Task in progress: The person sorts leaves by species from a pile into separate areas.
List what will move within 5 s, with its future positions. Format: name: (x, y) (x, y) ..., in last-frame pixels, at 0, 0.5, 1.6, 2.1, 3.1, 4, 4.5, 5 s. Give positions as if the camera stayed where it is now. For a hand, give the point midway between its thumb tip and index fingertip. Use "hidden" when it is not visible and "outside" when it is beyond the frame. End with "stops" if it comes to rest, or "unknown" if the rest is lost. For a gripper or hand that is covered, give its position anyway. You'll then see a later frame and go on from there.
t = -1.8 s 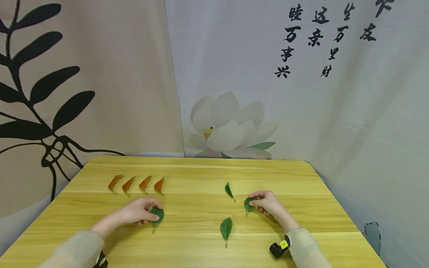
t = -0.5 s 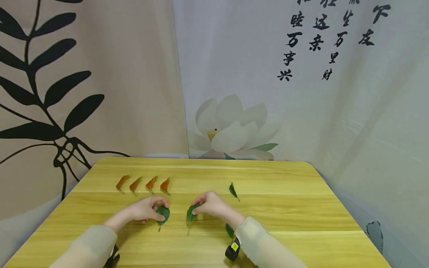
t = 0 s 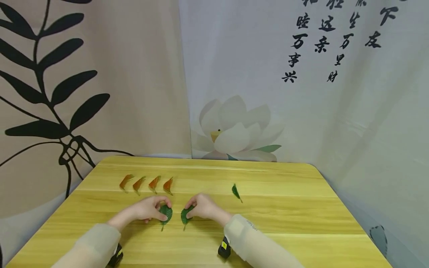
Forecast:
long oval green leaf: (234, 228) (234, 228) (234, 228) (234, 228) (233, 227) (235, 221) (231, 211) (219, 204)
left hand: (166, 212) (166, 212) (211, 209) (230, 219) (233, 226) (229, 219) (227, 210) (216, 202)
right hand: (181, 213) (179, 214) (232, 182) (232, 184) (235, 185) (238, 189) stops

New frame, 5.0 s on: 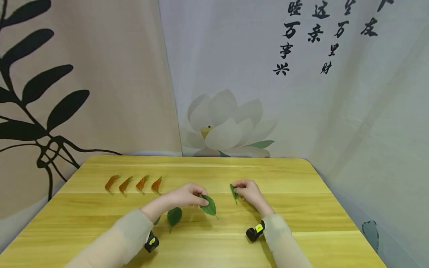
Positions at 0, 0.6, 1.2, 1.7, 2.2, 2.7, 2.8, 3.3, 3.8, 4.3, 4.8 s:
long oval green leaf: (208, 205) (197, 210) (196, 215) stops
small curled green leaf: (234, 192) (234, 192) (234, 192) (234, 192) (234, 193) (234, 193) (233, 194) (235, 200) (220, 214) (215, 214) (214, 214)
left hand: (204, 203) (194, 209) (192, 212) (194, 211) (193, 215) stops
right hand: (229, 188) (229, 188) (229, 187) (229, 187) (229, 188) (229, 190) (229, 190) (230, 196) (215, 211) (211, 215) (210, 213)

